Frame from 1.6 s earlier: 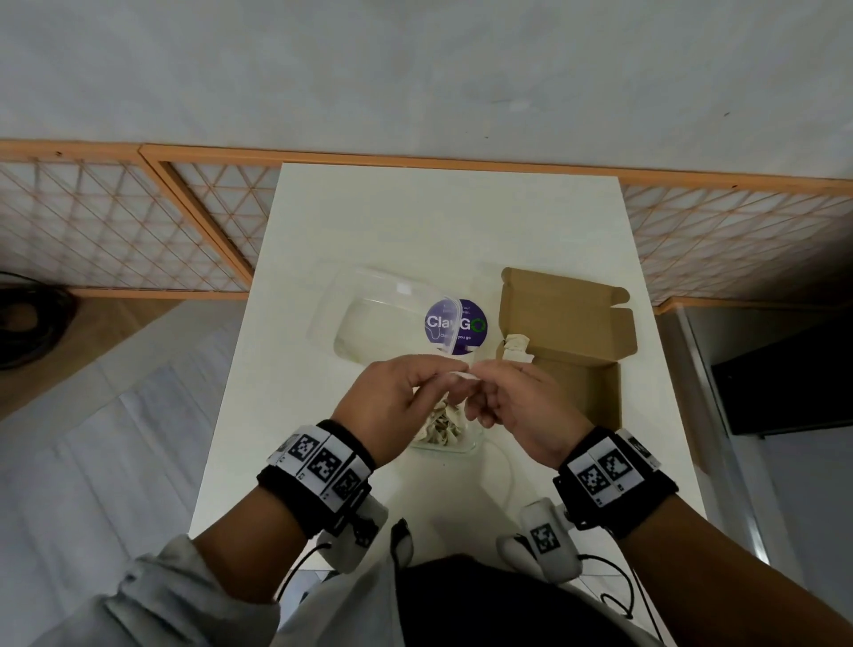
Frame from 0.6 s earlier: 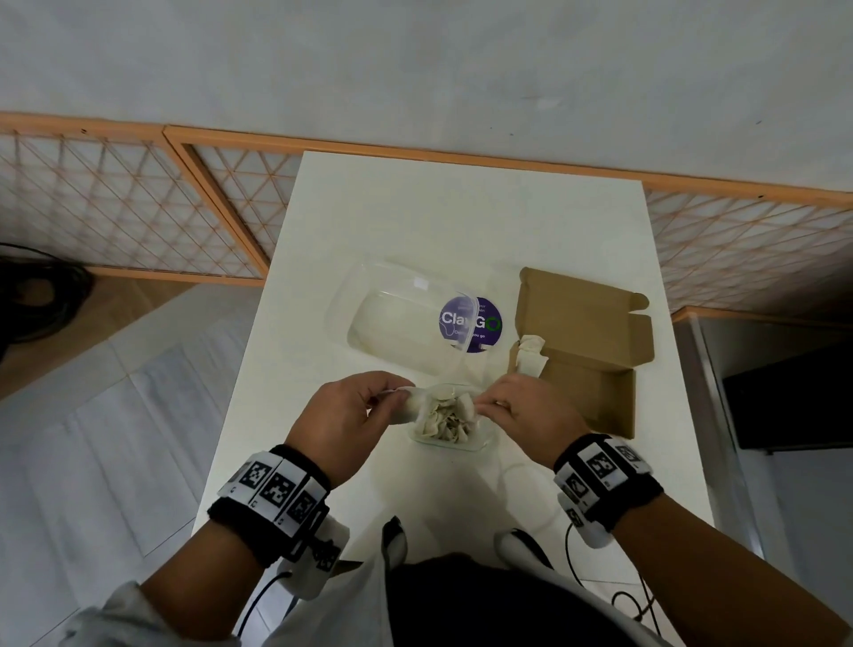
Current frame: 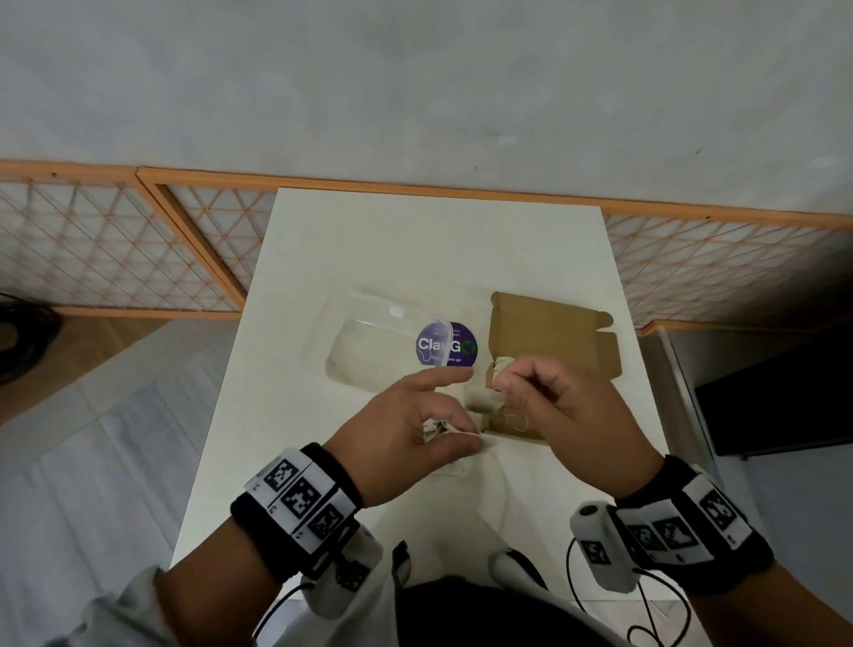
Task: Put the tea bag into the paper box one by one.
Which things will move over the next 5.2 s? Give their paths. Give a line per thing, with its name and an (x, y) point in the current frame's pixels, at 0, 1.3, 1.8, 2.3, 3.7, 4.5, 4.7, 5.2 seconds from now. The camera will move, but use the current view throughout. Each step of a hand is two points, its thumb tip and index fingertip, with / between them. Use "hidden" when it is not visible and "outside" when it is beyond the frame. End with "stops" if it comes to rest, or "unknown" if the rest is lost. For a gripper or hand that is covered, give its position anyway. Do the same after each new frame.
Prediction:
white tea bag: (480, 399) (522, 440) (518, 426) (521, 420) (511, 387) stops
left hand: (477, 442)/(475, 443) (511, 429)/(516, 429) (504, 408)/(488, 392) (465, 430)/(452, 427) (412, 450)/(402, 442) (408, 443)/(402, 430) (402, 447)/(403, 423) (420, 444)/(412, 401)
right hand: (506, 381)/(502, 398) (521, 386)/(514, 397) (518, 393)/(508, 409) (529, 416)/(522, 414) (516, 406)/(521, 411) (429, 444)/(421, 423) (427, 429)/(426, 433) (459, 415)/(465, 422)

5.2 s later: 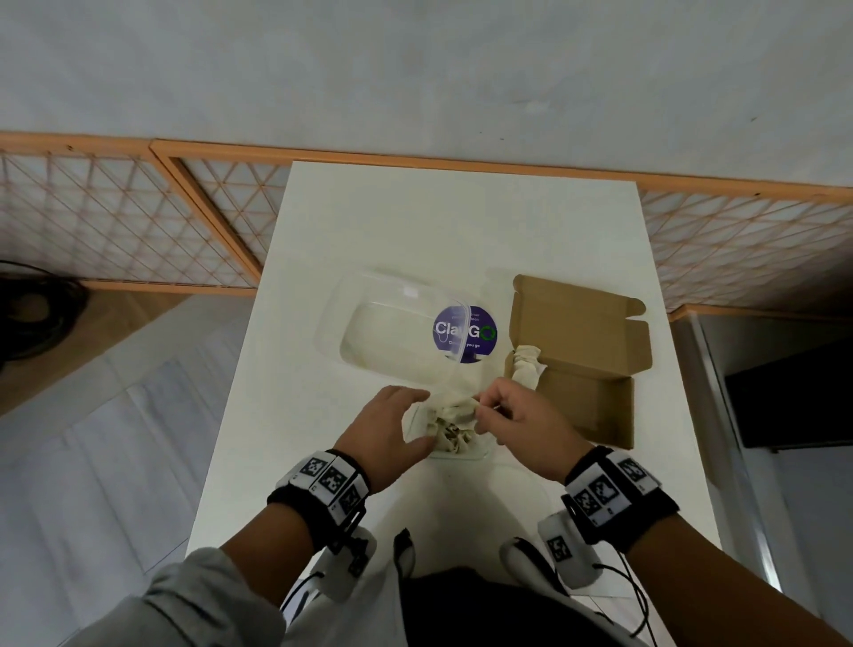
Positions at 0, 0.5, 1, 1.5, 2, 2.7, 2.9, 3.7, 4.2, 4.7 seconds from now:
white tea bag: (456, 408) (465, 403) (444, 389) (490, 391) (470, 389) (459, 400) (457, 398) (483, 374) (485, 402) (511, 413)
left hand: (434, 436)/(427, 390) (460, 391)/(447, 401) (423, 364)/(428, 379) (460, 410)/(451, 419) (442, 370)/(465, 371) (452, 384)/(466, 380) (439, 376)/(449, 363) (459, 365)/(466, 348) (463, 386)/(463, 377) (473, 407)/(476, 387)
right hand: (476, 408)/(482, 416) (483, 413)/(490, 414) (486, 412)/(494, 418) (517, 364)/(510, 375) (493, 383)/(485, 363) (515, 361)/(509, 373) (524, 361)/(521, 376) (487, 359)/(473, 370) (488, 383)/(493, 353) (497, 407)/(494, 415)

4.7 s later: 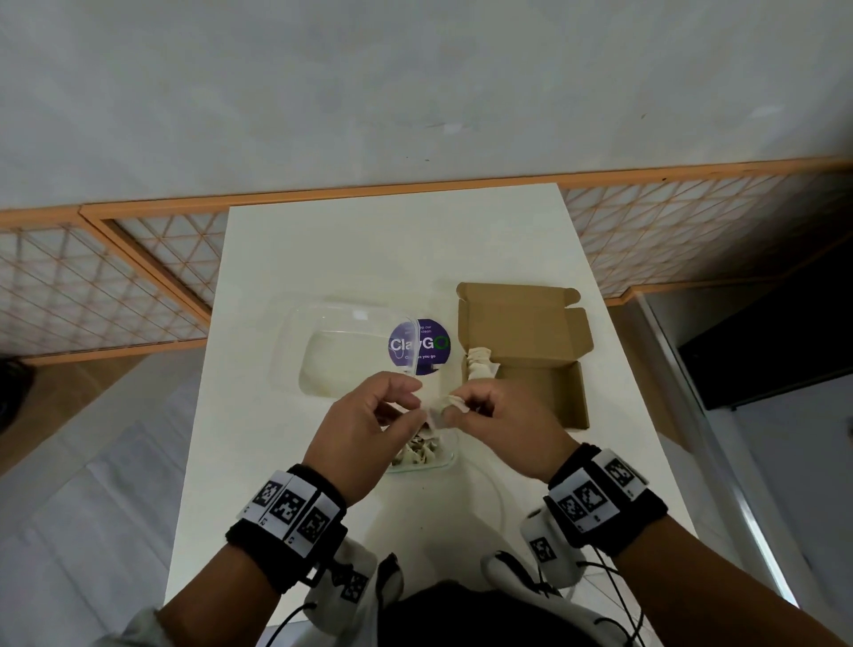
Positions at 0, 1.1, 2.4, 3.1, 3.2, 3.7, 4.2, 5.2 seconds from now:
white tea bag: (446, 410) (481, 389) (474, 384) (474, 384) (474, 384) (474, 384) hidden hidden
white tea bag: hidden hidden (410, 420) (415, 431) (419, 430) (415, 425) (421, 418) (423, 374)
left hand: (422, 412)/(421, 393) (373, 455)/(369, 450) (385, 454)/(379, 439) (410, 420)/(420, 414) (408, 416)/(412, 420) (429, 443)/(425, 397) (408, 413)/(414, 398) (380, 371)/(395, 359)
right hand: (444, 409)/(443, 416) (483, 393)/(497, 399) (420, 424)/(432, 430) (421, 428)/(425, 426) (426, 426)/(428, 424) (430, 420)/(431, 423) (439, 404)/(439, 410) (446, 370)/(442, 378)

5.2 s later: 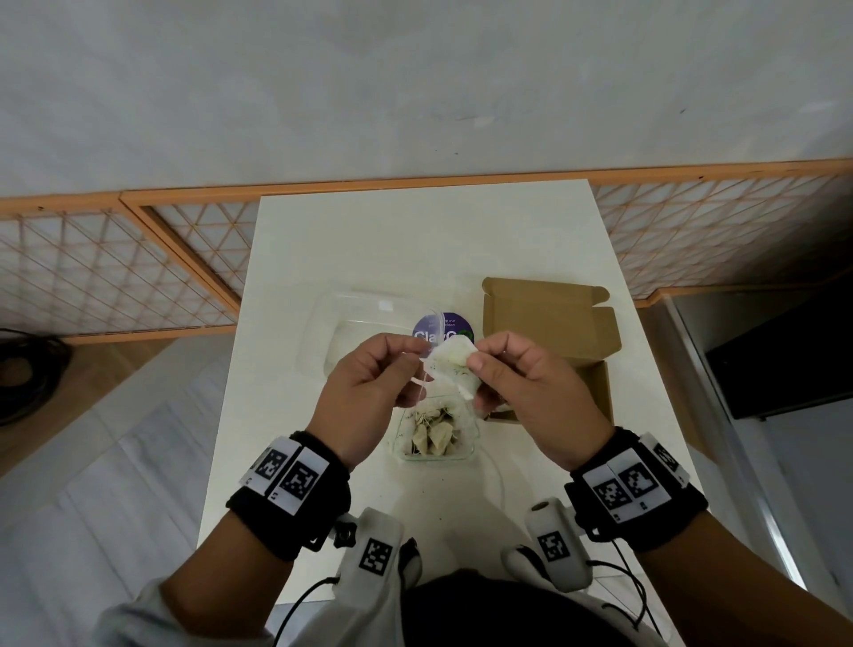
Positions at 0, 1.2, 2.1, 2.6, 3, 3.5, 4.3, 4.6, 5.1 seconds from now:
white tea bag: (452, 364) (445, 382) (425, 378) (390, 376) (376, 371) (419, 388) (439, 365) (424, 356) (452, 375)
white tea bag: hidden hidden hidden (440, 437) (441, 423) (469, 379) (485, 363) (490, 368) (464, 372)
left hand: (409, 360)/(425, 349) (410, 373)/(414, 362) (418, 361)/(422, 348) (376, 371)/(389, 365) (370, 365)/(371, 370) (409, 368)/(412, 352) (426, 350)/(425, 360) (417, 337)/(407, 362) (440, 356)/(446, 376)
right hand: (476, 362)/(471, 369) (465, 368)/(463, 371) (439, 363)/(436, 360) (455, 438)/(432, 423) (446, 416)/(451, 418) (480, 370)/(472, 362) (500, 351)/(494, 349) (508, 346)/(498, 346) (477, 353)/(474, 357)

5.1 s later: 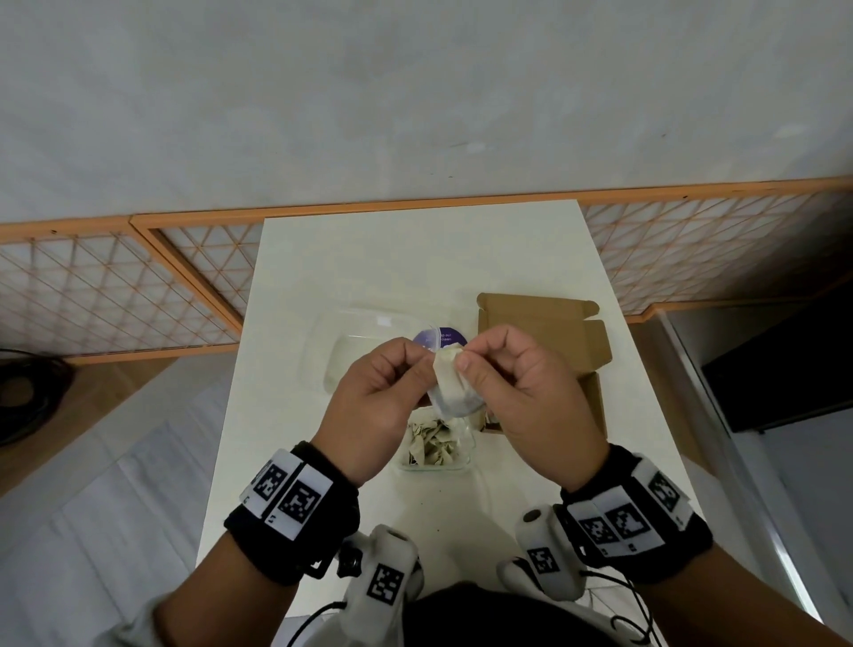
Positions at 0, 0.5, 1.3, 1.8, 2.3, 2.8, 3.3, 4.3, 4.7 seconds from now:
brown cardboard box: (544, 344) (544, 344) (544, 344) (544, 344) (543, 354) (505, 370) (492, 379) (488, 372) (488, 372)
small clear tub of tea bags: (436, 443) (436, 443) (436, 443) (436, 443) (435, 440) (408, 454) (396, 459) (374, 473) (374, 473)
white tea bag: (445, 383) (446, 388) (530, 393) (519, 376) (475, 397) stops
white tea bag: (456, 379) (451, 391) (532, 394) (521, 377) (474, 402) stops
left hand: (433, 364)/(439, 382) (448, 373)/(442, 382) (403, 415)/(404, 417) (409, 427)/(408, 430) (419, 470)/(420, 452) (387, 484)/(393, 486) (388, 467)/(371, 471) (369, 393)/(374, 402) (343, 326)/(351, 333)
right hand: (467, 359)/(465, 364) (461, 369)/(461, 357) (541, 394)/(553, 405) (523, 377)/(538, 376) (489, 427)/(484, 427) (463, 445)/(455, 448) (436, 447)/(436, 450) (380, 456)/(370, 434) (408, 422)/(399, 418)

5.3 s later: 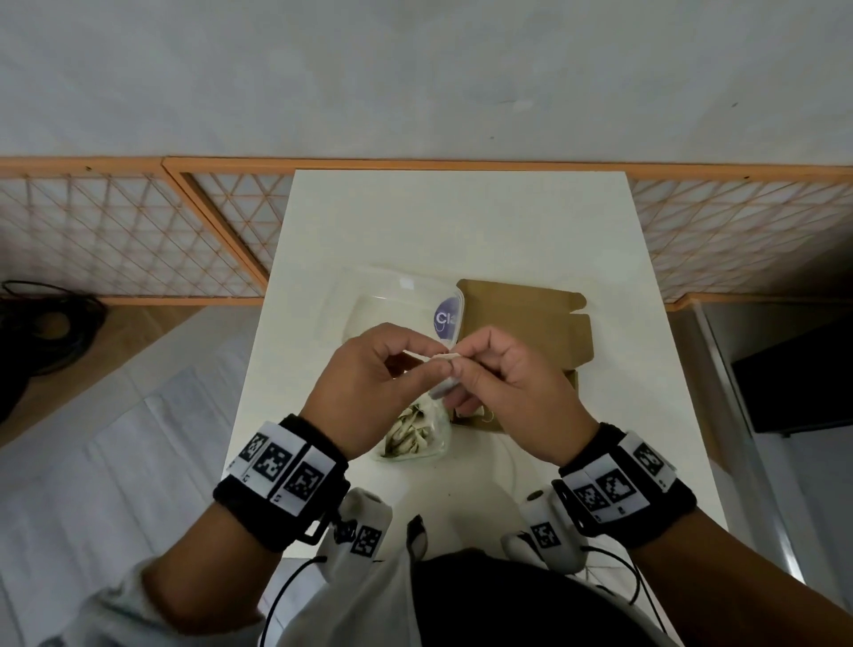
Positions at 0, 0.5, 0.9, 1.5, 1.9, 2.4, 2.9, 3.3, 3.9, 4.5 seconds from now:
white tea bag: (444, 378) (374, 375) (360, 383) (391, 387) (416, 404) (386, 421) (391, 415) (419, 405) (452, 389) (509, 390)
white tea bag: hidden hidden hidden (427, 379) (417, 378) (456, 398) (421, 389) (416, 372) hidden hidden
left hand: (448, 364)/(443, 355) (362, 364)/(367, 369) (348, 372)/(352, 375) (380, 379)/(382, 385) (413, 397)/(412, 402) (376, 406)/(367, 419) (382, 403)/(376, 408) (399, 404)/(393, 409) (446, 381)/(458, 374) (513, 388)/(513, 390)
right hand: (460, 364)/(455, 366) (408, 415)/(401, 410) (402, 422)/(408, 423) (437, 361)/(431, 365) (427, 368)/(431, 371) (448, 377)/(453, 384) (418, 379)/(409, 374) (432, 347)/(441, 379) (503, 386)/(492, 394) (567, 420)/(559, 427)

